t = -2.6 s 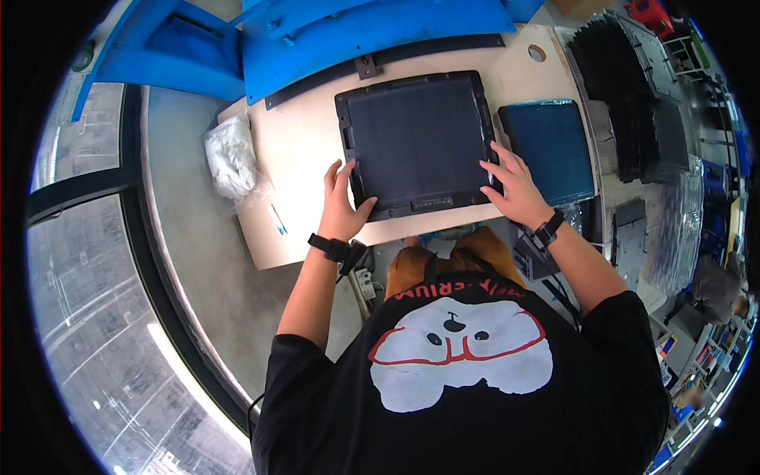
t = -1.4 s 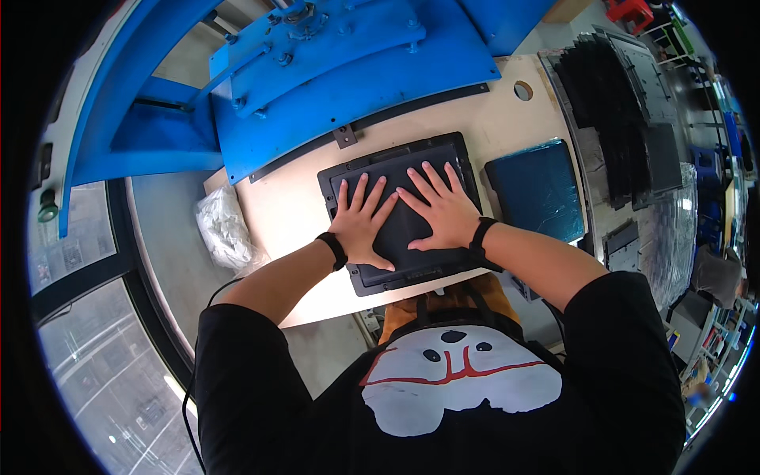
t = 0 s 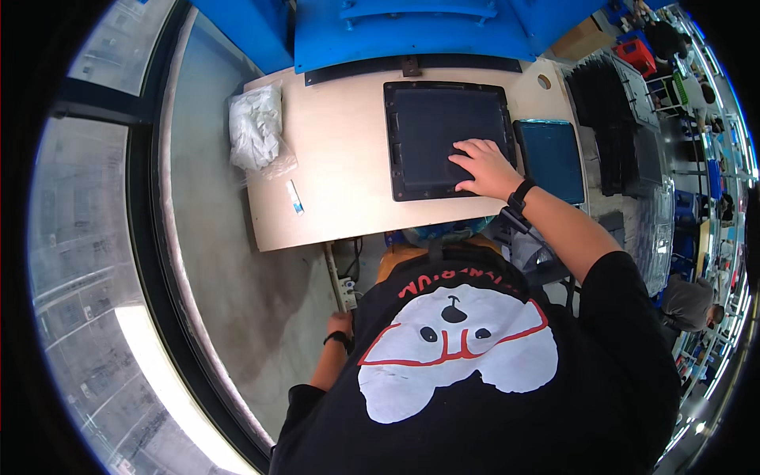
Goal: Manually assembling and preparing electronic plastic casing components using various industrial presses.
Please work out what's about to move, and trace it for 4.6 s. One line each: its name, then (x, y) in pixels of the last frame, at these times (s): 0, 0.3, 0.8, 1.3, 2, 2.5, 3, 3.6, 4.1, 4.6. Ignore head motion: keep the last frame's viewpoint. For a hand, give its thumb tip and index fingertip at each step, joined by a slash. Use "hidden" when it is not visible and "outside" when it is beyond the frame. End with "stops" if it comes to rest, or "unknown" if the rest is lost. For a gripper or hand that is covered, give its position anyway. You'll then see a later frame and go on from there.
dark grey plastic panel: (449, 137) (457, 136) (448, 111) (349, 157) (324, 139) hidden hidden hidden hidden hidden
dark blue tabbed sheet: hidden hidden hidden hidden hidden hidden (462, 459) (462, 459) (460, 446) (458, 434)
left hand: (350, 311)/(345, 316) (356, 295)/(356, 301) (352, 273)/(354, 275) (342, 307)/(346, 311) (354, 258)/(350, 257) (439, 230)/(436, 224) (557, 289)/(556, 285) (473, 441)/(479, 436) (466, 436)/(469, 433) (462, 423)/(463, 420)
right hand: (462, 187)/(454, 158) (468, 186)/(467, 177) (521, 111)/(520, 111) (377, 154)/(377, 157) (506, 235)/(503, 237) (512, 330)/(506, 333) (470, 398)/(465, 394) (434, 395)/(431, 390) (427, 405)/(424, 399) (442, 415)/(438, 410)

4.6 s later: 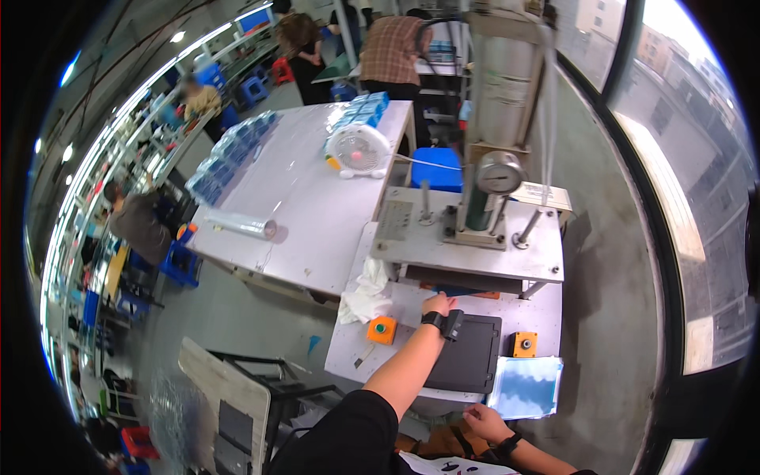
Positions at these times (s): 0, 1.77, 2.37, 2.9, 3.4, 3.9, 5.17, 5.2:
dark blue tabbed sheet: (458, 291) (239, 402) stops
left hand: (448, 295)/(445, 294) (405, 424)/(406, 419) (541, 413)/(543, 405) (540, 411)/(540, 404) (533, 405)/(528, 405) (509, 375)/(503, 375) (514, 400)/(514, 397) (514, 401)/(514, 397)
right hand: (465, 415)/(467, 413) (553, 413)/(557, 414) (551, 408)/(550, 409) (550, 406)/(544, 407) (545, 401)/(538, 398) (519, 408)/(530, 389) (543, 414)/(540, 414) (542, 414)/(538, 415)

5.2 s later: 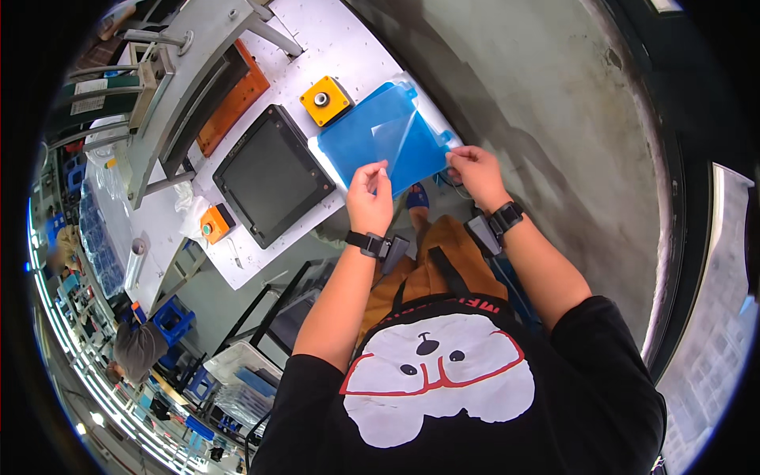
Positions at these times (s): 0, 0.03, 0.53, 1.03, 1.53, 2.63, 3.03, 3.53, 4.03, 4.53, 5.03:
clear plastic liner sheet: (386, 140) (386, 141) (376, 146) (371, 143) (368, 145) (389, 138) (338, 154) (287, 269) hidden hidden hidden
blue tabbed film sheet: (380, 140) (380, 141) (372, 148) (366, 146) (381, 143) (380, 143) (384, 146) (386, 145) (387, 146) (373, 153) (346, 154)
left hand: (383, 171)/(382, 165) (384, 171)/(382, 166) (431, 178)/(416, 157) (391, 164)/(394, 159) (351, 161)/(356, 159) (400, 160)/(401, 157) (315, 169)/(315, 168) (249, 283)/(251, 278) (336, 214)/(336, 209) (328, 230)/(328, 228) (397, 208)/(368, 173)
right hand: (450, 153)/(450, 155) (449, 154)/(448, 156) (441, 156)/(434, 160) (425, 152)/(420, 155) (449, 148)/(440, 141) (429, 149)/(425, 154) (446, 146)/(439, 147) (458, 142)/(452, 143) (451, 143)/(453, 145) (445, 148)/(440, 150) (387, 185)/(402, 188)

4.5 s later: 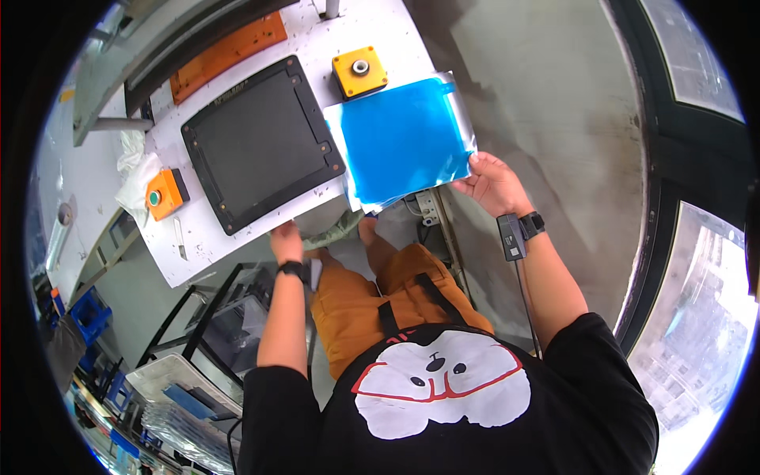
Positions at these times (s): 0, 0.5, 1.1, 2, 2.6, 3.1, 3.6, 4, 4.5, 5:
blue tabbed film sheet: (403, 140) (413, 127) (412, 122) (409, 119) (404, 124) (420, 124) (417, 127) (418, 134) (307, 112) (127, 249)
clear plastic backing sheet: hidden hidden hidden hidden hidden hidden hidden (429, 134) (301, 111) (121, 255)
left hand: (291, 222)/(290, 220) (445, 201)/(428, 155) (415, 183)/(409, 171) (420, 197)/(412, 168) (393, 174)/(389, 169) (419, 173)/(411, 171) (441, 193)/(433, 167) (397, 159)/(396, 162) (234, 134)/(236, 140) (113, 339)/(115, 331)
right hand: (474, 155)/(467, 155) (442, 174)/(451, 181) (444, 155)/(435, 156) (441, 156)/(422, 146) (444, 151)/(422, 150) (444, 176)/(430, 157) (445, 174)/(446, 181) (459, 167)/(458, 174) (456, 159)/(456, 166) (464, 150)/(477, 141)

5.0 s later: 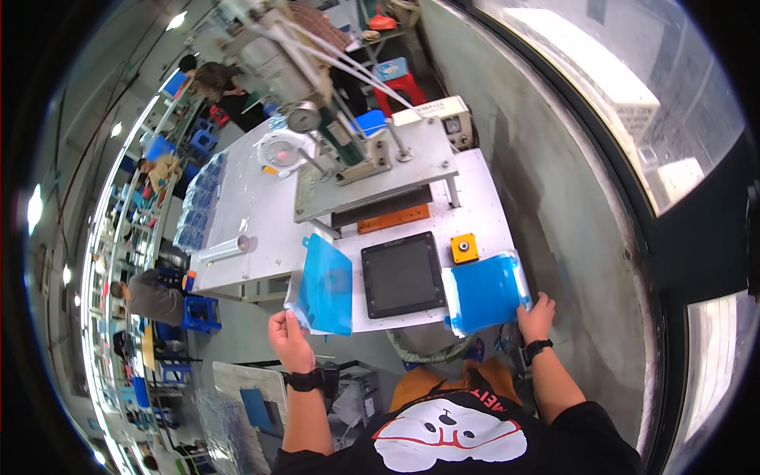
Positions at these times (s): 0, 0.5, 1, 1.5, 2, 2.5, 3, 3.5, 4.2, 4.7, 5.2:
blue tabbed film sheet: (324, 286) (338, 340) (309, 361) (316, 385) (298, 381) (313, 355) (350, 339) (408, 285) (414, 276) (409, 270) (407, 268)
clear plastic backing sheet: (319, 286) (343, 337) (313, 360) (323, 382) (397, 367) hidden hidden hidden hidden hidden hidden
left hand: (289, 312)/(292, 311) (365, 364)/(360, 360) (321, 386)/(316, 376) (318, 392)/(320, 388) (273, 377)/(275, 379) (293, 367)/(301, 355) (311, 347)/(318, 329) (373, 317)/(363, 304) (387, 308)/(380, 313) (390, 305)/(380, 309) (389, 305)/(372, 303)
right hand: (527, 304)/(539, 297) (359, 351)/(355, 351) (329, 379)/(324, 369) (326, 384)/(327, 383) (421, 369)/(420, 370) (454, 334)/(464, 328) (415, 330)/(382, 332) (447, 254)/(440, 260) (440, 243)/(443, 245) (394, 295)/(383, 296) (396, 298)/(386, 301)

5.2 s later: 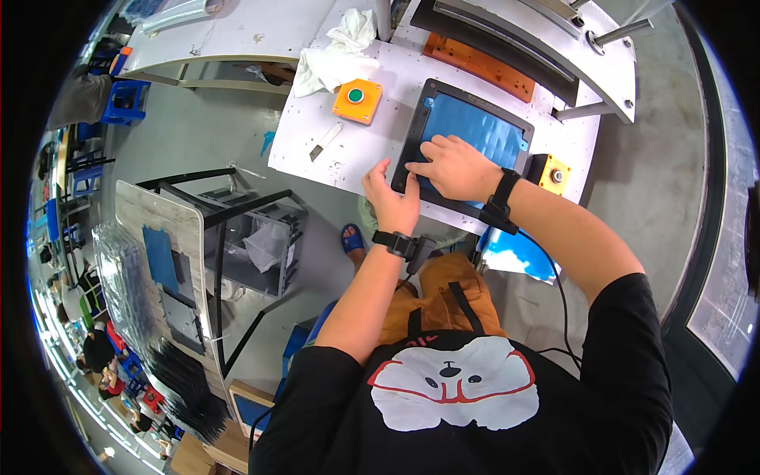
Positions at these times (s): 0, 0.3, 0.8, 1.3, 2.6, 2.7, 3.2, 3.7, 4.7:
left hand: (411, 174)/(386, 160) (406, 181)/(379, 155) (399, 182)/(390, 172) (398, 181)/(396, 171) (398, 176)/(406, 164) (399, 176)/(406, 164) (393, 177)/(397, 163) (394, 190)/(395, 179) (398, 183)/(395, 166)
right hand: (434, 175)/(414, 170) (432, 173)/(413, 169) (428, 174)/(418, 171) (423, 172)/(413, 164) (442, 142)/(436, 136) (452, 140)/(447, 134) (495, 215)/(494, 208) (435, 191)/(421, 182) (428, 190)/(422, 187)

